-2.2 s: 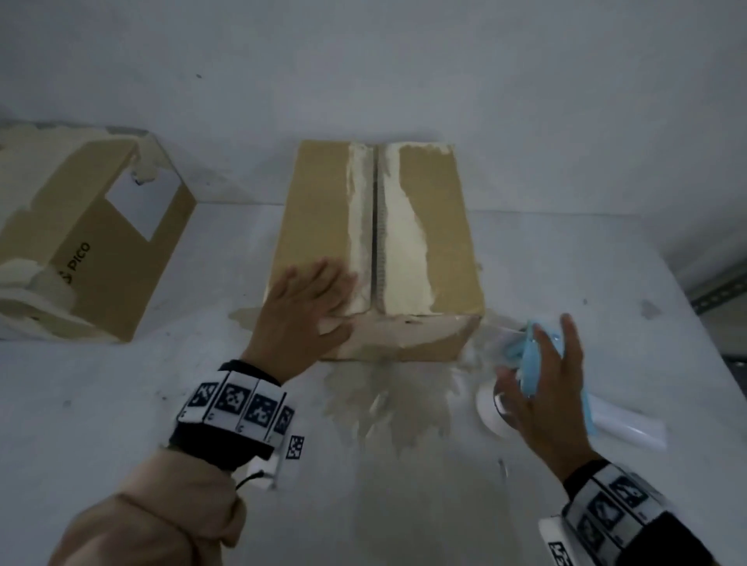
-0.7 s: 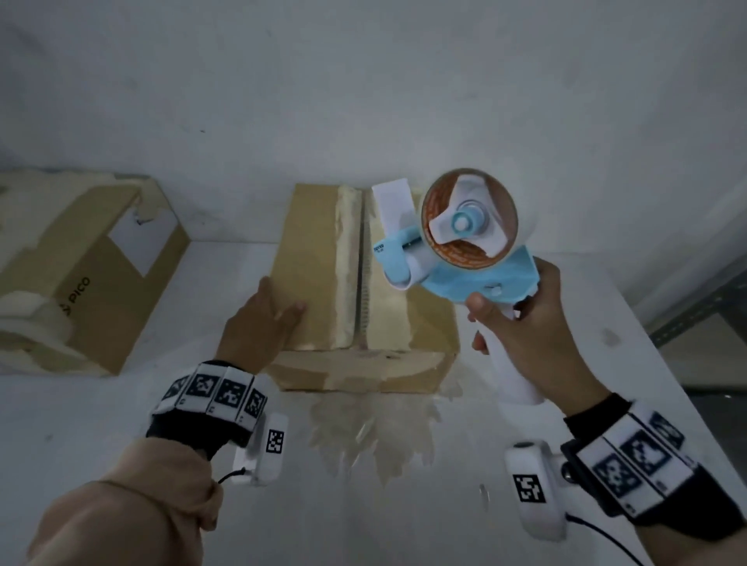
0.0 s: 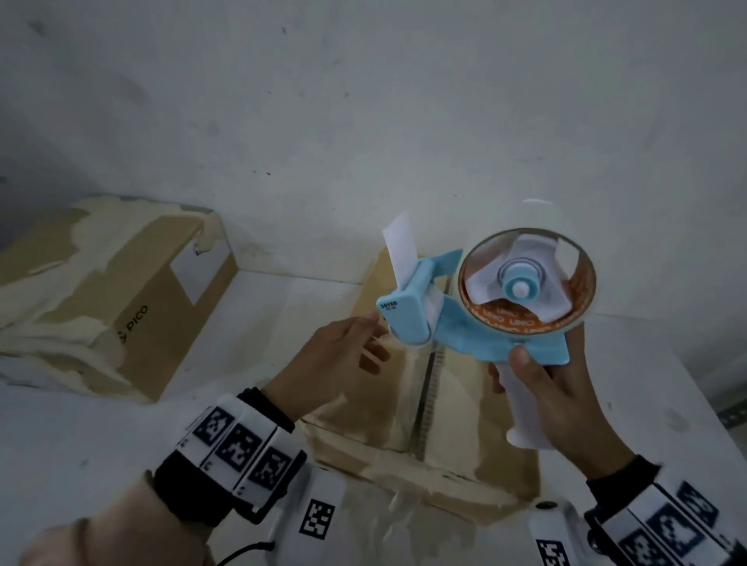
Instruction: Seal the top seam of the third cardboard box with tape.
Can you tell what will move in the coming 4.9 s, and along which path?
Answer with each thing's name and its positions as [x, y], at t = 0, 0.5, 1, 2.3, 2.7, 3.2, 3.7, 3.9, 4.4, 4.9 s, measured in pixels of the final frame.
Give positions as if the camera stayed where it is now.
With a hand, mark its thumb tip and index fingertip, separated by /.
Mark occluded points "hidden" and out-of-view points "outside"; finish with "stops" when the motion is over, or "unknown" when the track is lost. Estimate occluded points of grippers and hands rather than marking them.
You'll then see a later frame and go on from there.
cardboard box with torn centre seam: [430, 391] [430, 391] [430, 391] [430, 391] [430, 391] [430, 391] [423, 369] [426, 367] [425, 366] [416, 359]
blue and white tape dispenser: [504, 303] [508, 328] [481, 359] [387, 404] [386, 400] [387, 402] [348, 368] [347, 370] [483, 416] [450, 398]
left hand: [370, 306]/[391, 331] [390, 337]/[411, 356] [357, 356]/[364, 367] [295, 395]/[299, 410] [302, 401]/[292, 414] [284, 387]/[291, 400] [301, 373]/[298, 376] [295, 370]/[291, 372] [311, 350]/[299, 331] [376, 380]/[345, 331]
right hand: [511, 347]/[514, 310] [530, 378]/[515, 328] [528, 406]/[541, 322] [429, 474]/[441, 375] [427, 474]/[444, 377] [427, 475]/[445, 378] [374, 440]/[404, 355] [382, 435]/[405, 352] [517, 500]/[532, 426] [474, 471]/[509, 404]

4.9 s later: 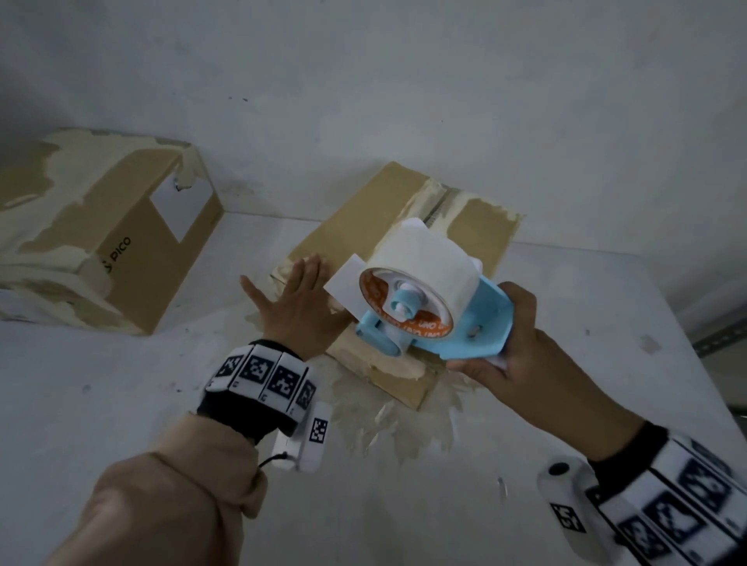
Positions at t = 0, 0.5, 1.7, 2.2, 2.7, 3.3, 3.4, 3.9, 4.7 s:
cardboard box with torn centre seam: [397, 278] [402, 277] [413, 275] [409, 274] [407, 278] [390, 275] [383, 275] [362, 276] [367, 275]
blue and white tape dispenser: [423, 298] [532, 368] [550, 375] [567, 417] [506, 402] [514, 399] stops
left hand: [358, 300]/[328, 256] [373, 301]/[327, 255] [435, 335]/[394, 282] [430, 332]/[395, 280] [364, 303]/[357, 271] [347, 293]/[353, 259] [352, 293]/[350, 270] [360, 309]/[348, 305] [363, 341]/[356, 310]
right hand: [445, 364]/[480, 304] [553, 441]/[571, 375] [552, 459]/[602, 394] [566, 485]/[627, 419] [538, 460]/[543, 410] [412, 322]/[421, 300] [395, 315]/[406, 290] [368, 301]/[386, 284] [366, 340]/[389, 311]

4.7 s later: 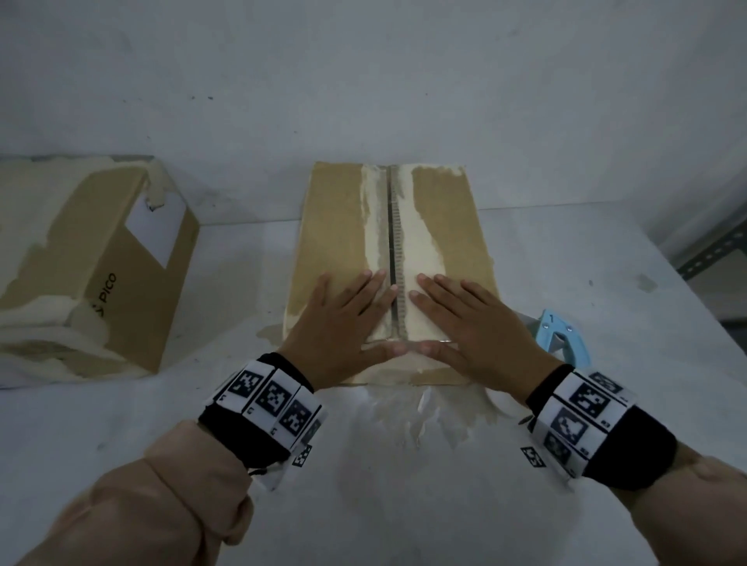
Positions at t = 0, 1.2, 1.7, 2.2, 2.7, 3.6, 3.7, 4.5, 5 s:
left hand: [408, 336]/[381, 306] [449, 336]/[425, 306] [448, 332]/[421, 307] [372, 341]/[343, 271] [332, 325]/[337, 276] [318, 345]/[323, 287] [320, 348]/[322, 287] [330, 347]/[327, 293] [359, 332]/[342, 282]
right hand: [410, 335]/[417, 300] [498, 341]/[472, 314] [492, 335]/[469, 305] [418, 324]/[410, 309] [360, 323]/[367, 303] [321, 341]/[355, 301] [324, 343]/[356, 299] [336, 339]/[361, 303] [388, 305]/[409, 270]

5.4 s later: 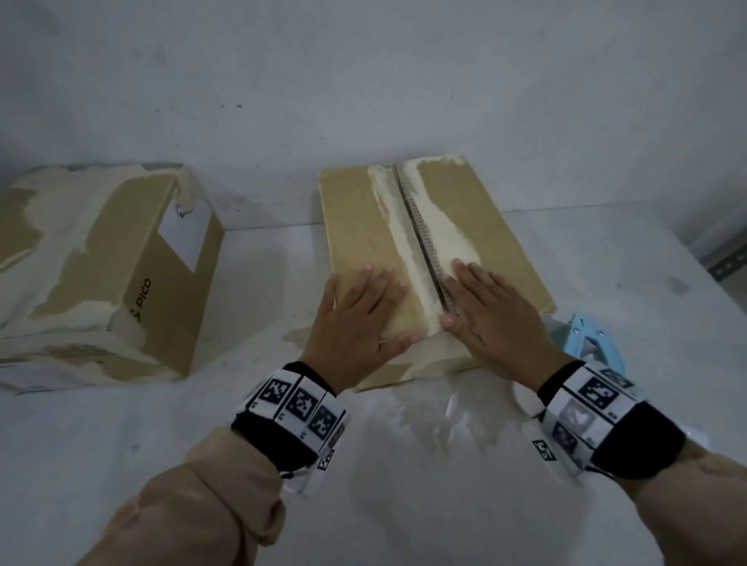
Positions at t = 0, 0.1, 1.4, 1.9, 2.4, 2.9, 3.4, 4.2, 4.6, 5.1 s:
cardboard box with torn centre seam: [426, 268] [427, 268] [410, 266] [421, 286] [445, 374] [460, 342] stops
blue and white tape dispenser: [586, 352] [586, 352] [593, 354] [659, 207] [561, 160] [526, 139] [489, 101] [467, 103] [458, 121] [479, 153]
left hand: [417, 321]/[392, 302] [418, 323]/[401, 286] [403, 259]/[351, 230] [409, 285]/[360, 248] [453, 394]/[390, 327] [421, 336]/[390, 300] [398, 178]/[411, 198] [394, 199]/[403, 189] [382, 195]/[390, 190] [351, 206]/[353, 219]
right hand: [438, 306]/[445, 282] [462, 298]/[454, 281] [601, 373]/[618, 336] [668, 271]/[702, 213] [573, 220]/[599, 156] [542, 183]/[568, 134] [516, 140]/[520, 108] [496, 134]/[503, 86] [492, 173]/[498, 79] [513, 205]/[515, 110]

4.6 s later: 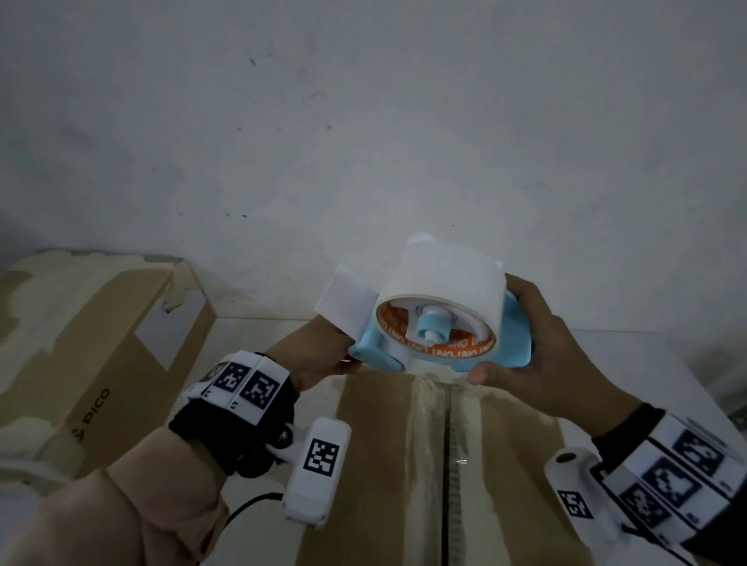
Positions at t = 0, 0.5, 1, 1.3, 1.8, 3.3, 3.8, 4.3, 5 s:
cardboard box with torn centre seam: [444, 484] [444, 484] [444, 484] [444, 484] [444, 484] hidden [350, 521] [358, 535] outside
blue and white tape dispenser: [435, 315] [465, 326] [449, 327] [446, 332] [450, 329] [438, 349] [471, 367] [528, 403] [665, 499]
left hand: [367, 330]/[374, 332] [335, 332]/[336, 347] [335, 339]/[335, 352] [342, 358]/[342, 372] [354, 384]/[351, 399] unknown
right hand: [470, 378]/[483, 269] [500, 392]/[506, 283] [482, 392]/[484, 305] [474, 395]/[487, 306] [486, 393]/[492, 302] [458, 402]/[478, 341] [493, 428]/[515, 367] [563, 485]/[574, 409] outside

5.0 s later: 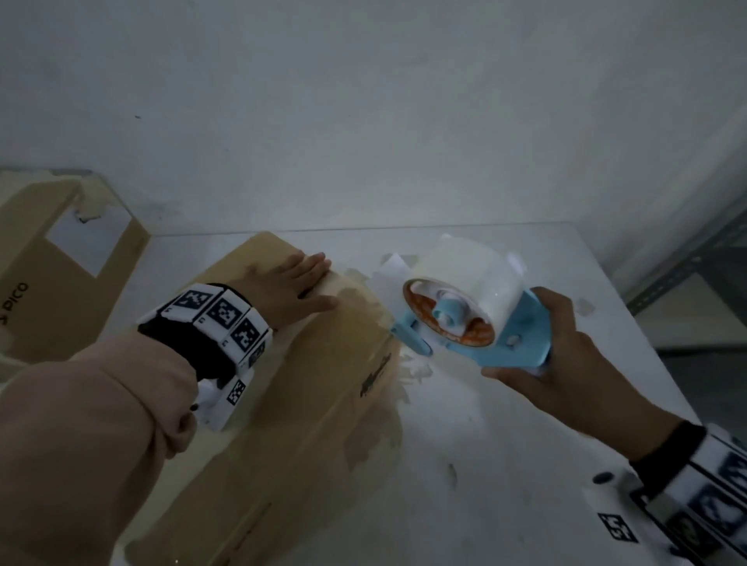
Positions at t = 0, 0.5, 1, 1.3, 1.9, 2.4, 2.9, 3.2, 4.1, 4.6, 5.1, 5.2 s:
cardboard box with torn centre seam: [251, 397] [245, 405] [245, 405] [245, 405] [245, 405] [245, 405] [245, 405] [246, 409] [231, 382] [223, 372] stops
blue and white tape dispenser: [467, 303] [470, 304] [460, 327] [459, 351] [465, 328] [450, 351] [504, 347] [467, 332] [466, 343] stops
left hand: [342, 301]/[328, 260] [378, 373]/[364, 284] [378, 376]/[372, 281] [378, 375]/[370, 281] [378, 374]/[370, 280] [380, 374]/[371, 279] [386, 376]/[369, 278] [378, 358]/[366, 278] [322, 291]/[323, 271] [298, 260]/[314, 246] [305, 256]/[321, 268] [302, 248]/[312, 264]
right hand: [483, 374]/[515, 308] [482, 370]/[520, 305] [477, 381]/[504, 321] [483, 439]/[515, 355] [475, 391]/[501, 318] [490, 444]/[517, 352] [522, 406]/[571, 339] [470, 377]/[491, 340] [341, 335]/[401, 295] [330, 304]/[373, 257] [301, 292]/[324, 261] [313, 296]/[339, 269]

